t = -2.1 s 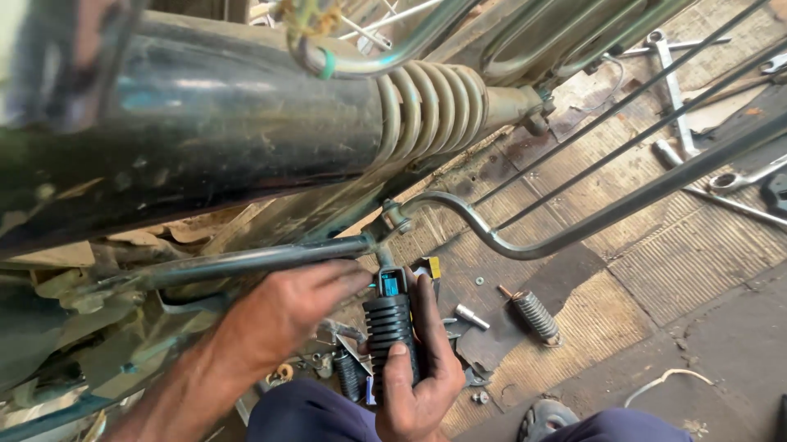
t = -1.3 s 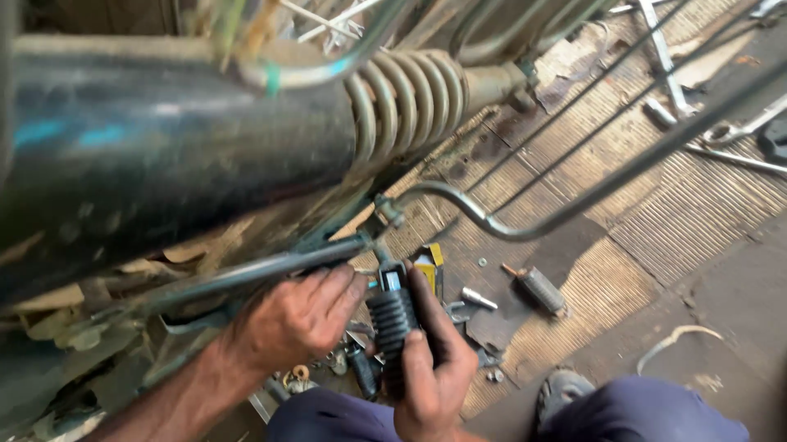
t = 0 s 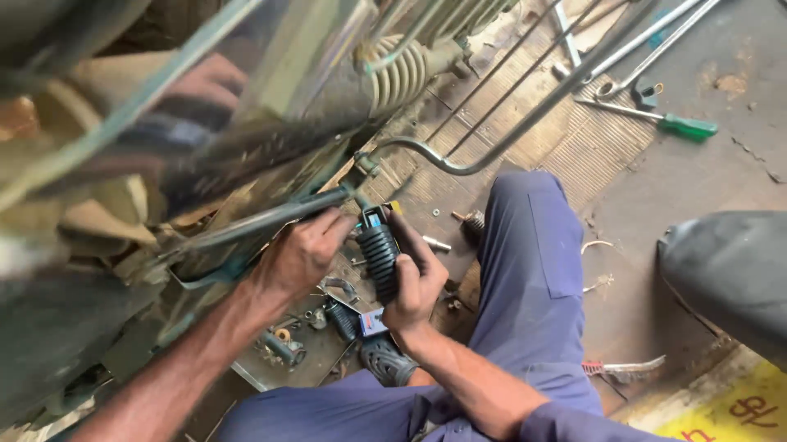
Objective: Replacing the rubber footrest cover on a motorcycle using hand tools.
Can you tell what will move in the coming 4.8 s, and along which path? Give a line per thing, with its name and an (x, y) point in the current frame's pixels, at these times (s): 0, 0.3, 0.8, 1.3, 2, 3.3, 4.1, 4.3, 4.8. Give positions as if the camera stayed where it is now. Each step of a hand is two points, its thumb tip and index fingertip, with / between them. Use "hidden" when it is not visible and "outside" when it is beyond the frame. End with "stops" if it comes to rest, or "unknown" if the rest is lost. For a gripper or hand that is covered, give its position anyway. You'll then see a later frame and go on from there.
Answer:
black ribbed rubber footrest: (380, 254) (389, 260) (387, 273) (379, 273) (381, 264) (386, 271) (390, 276) (395, 274) (396, 269)
left hand: (333, 234)/(350, 222) (339, 229)/(360, 220) (351, 230)/(361, 230) (345, 250)/(354, 237) (357, 250)/(360, 232) (364, 219)/(385, 228) (376, 226)/(386, 235) (371, 230)/(385, 225) (381, 221)/(396, 228)
right hand: (404, 259)/(400, 214) (414, 262)/(409, 219) (411, 274)/(400, 227) (400, 280)/(389, 225) (400, 275)/(398, 221) (410, 276)/(403, 227) (417, 278)/(408, 238) (424, 272)/(408, 247) (424, 271)/(407, 234)

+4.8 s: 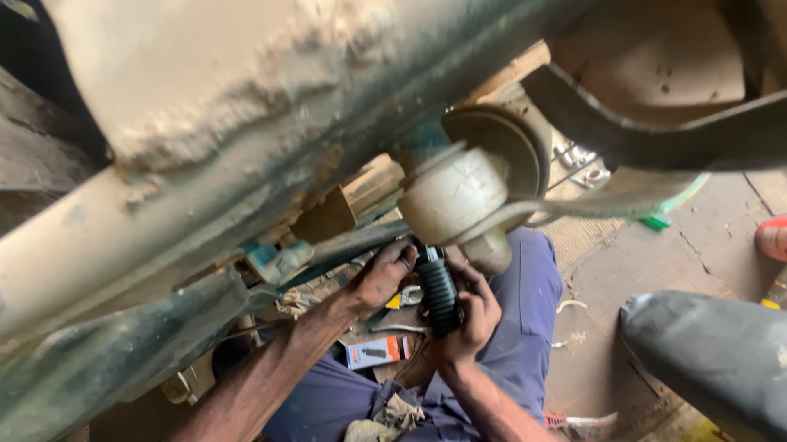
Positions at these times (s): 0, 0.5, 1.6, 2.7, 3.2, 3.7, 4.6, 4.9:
black ribbed rubber footrest: (438, 291) (433, 295) (442, 297) (440, 306) (437, 294) (445, 311) (467, 275) (467, 275)
left hand: (420, 251)/(431, 259) (420, 249)/(438, 252) (425, 264)/(433, 251) (429, 265)/(439, 259) (428, 230)/(433, 228) (413, 308)/(409, 300) (323, 270)/(326, 268) (319, 267)/(317, 270)
right hand: (468, 294)/(450, 263) (458, 305)/(449, 270) (468, 301)/(455, 271) (468, 304)/(452, 274) (464, 281)/(449, 250) (468, 290)/(461, 263) (474, 275)/(470, 266) (463, 272)/(464, 264)

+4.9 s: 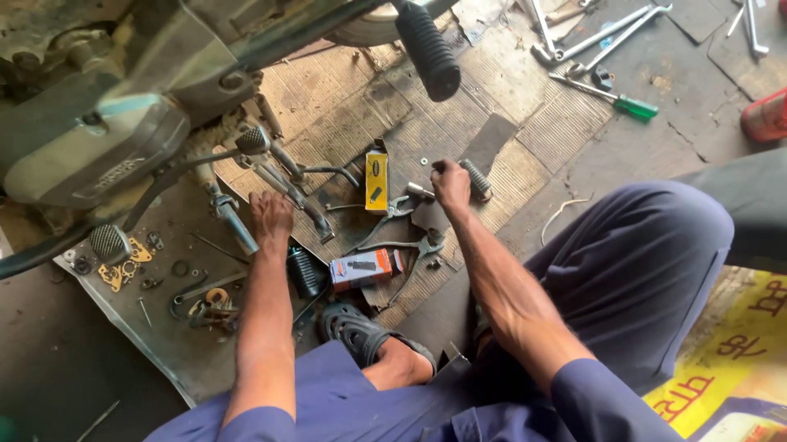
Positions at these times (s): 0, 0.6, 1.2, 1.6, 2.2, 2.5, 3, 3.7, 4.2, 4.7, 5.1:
small metal washer: (424, 161) hidden hidden hidden hidden (403, 7) hidden hidden (395, 14) (388, 19) hidden
left hand: (282, 199)/(281, 205) (287, 258)/(284, 254) outside outside outside outside outside outside outside outside (379, 10)/outside
right hand: (435, 169)/(435, 163) (431, 170)/(429, 171) (402, 129)/(402, 117) (403, 46)/(400, 34) (387, 31)/(373, 23) (375, 41)/(360, 36) (371, 46)/(365, 41) (377, 37)/(372, 31) (392, 32)/(380, 22) (386, 29)/(374, 26) (382, 32)/(368, 27)

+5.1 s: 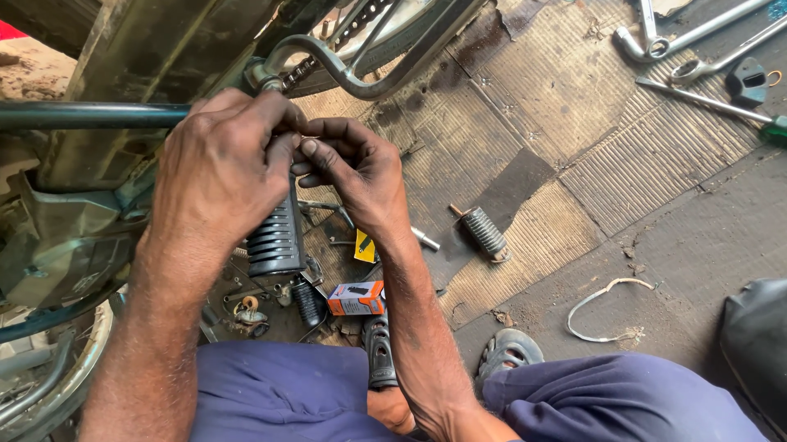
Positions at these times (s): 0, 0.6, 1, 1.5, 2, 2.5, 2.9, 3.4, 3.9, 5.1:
small steel nut: hidden (300, 145) (299, 146) (298, 152) (298, 157) (300, 158) (304, 158) (300, 159) (300, 161) (300, 165)
left hand: (288, 135)/(284, 119) (288, 123)/(275, 115) (287, 128)/(277, 117) (294, 118)/(276, 92) (291, 112)/(269, 88) (295, 114)/(280, 96) (295, 116)/(283, 97) (298, 113)/(285, 91) (293, 116)/(287, 105) (295, 119)/(294, 109)
right hand: (311, 147)/(305, 129) (304, 145)/(305, 122) (303, 144)/(304, 123) (313, 144)/(310, 131) (318, 140)/(312, 137) (316, 137)/(309, 130) (313, 141)/(307, 133) (310, 141)/(303, 130) (311, 161)/(301, 140) (309, 167)/(301, 146)

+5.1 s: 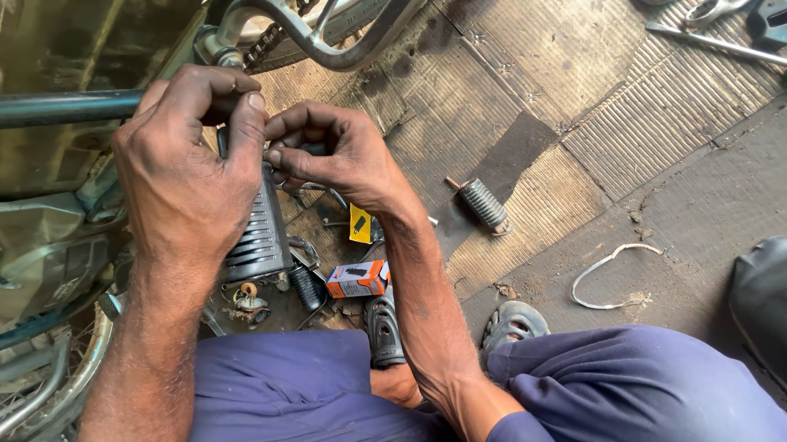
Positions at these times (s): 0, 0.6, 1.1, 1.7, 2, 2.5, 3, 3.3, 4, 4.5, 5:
black ribbed rubber footrest: (259, 221) (259, 221) (259, 221) (259, 221) (259, 221) (259, 221) (259, 221) (259, 221) (259, 221) (259, 221) (264, 264)
left hand: (247, 105)/(244, 94) (253, 104)/(251, 95) (254, 103)/(253, 99) (252, 103)/(251, 99) (254, 100)/(253, 96) (256, 98)/(255, 94) (260, 98)/(258, 96) (260, 98)/(259, 93) (255, 105)/(253, 101) (148, 298)/(128, 301) outside
right hand: (276, 156)/(266, 133) (281, 155)/(265, 136) (303, 164)/(284, 132) (286, 169)/(276, 138) (285, 165)/(276, 135) (283, 165)/(276, 133) (282, 157)/(281, 132) (282, 152)/(281, 131) (292, 138)/(282, 132) (362, 120)/(343, 113) (281, 206)/(297, 120)

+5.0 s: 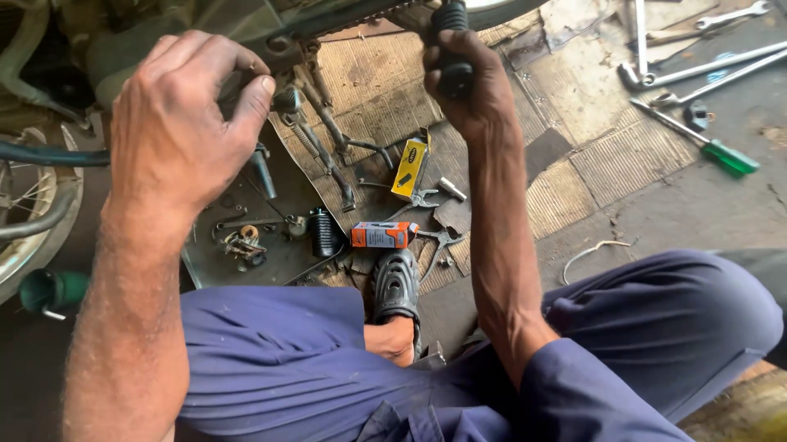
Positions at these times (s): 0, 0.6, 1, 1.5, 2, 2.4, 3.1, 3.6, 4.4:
L-shaped steel socket wrench: (717, 63) (717, 63) (717, 63) (717, 63) (717, 63) (678, 55) (491, 330) hidden (133, 43)
left hand: (258, 84)/(248, 77) (222, 116)/(215, 111) (280, 145)/(271, 125) (377, 227)/(363, 206) (370, 179)/(367, 157) (384, 170)/(380, 146) (498, 246)/(525, 155) (397, 232)/(398, 241) (260, 136)/(267, 129)
right hand: (447, 40)/(436, 27) (477, 11)/(455, 10) (462, 101)/(449, 97) (536, 85)/(542, 78) (596, 97)/(612, 80) (607, 92)/(607, 97) (699, 121)/(668, 105) (598, 35)/(562, 45) (629, 6)/outside

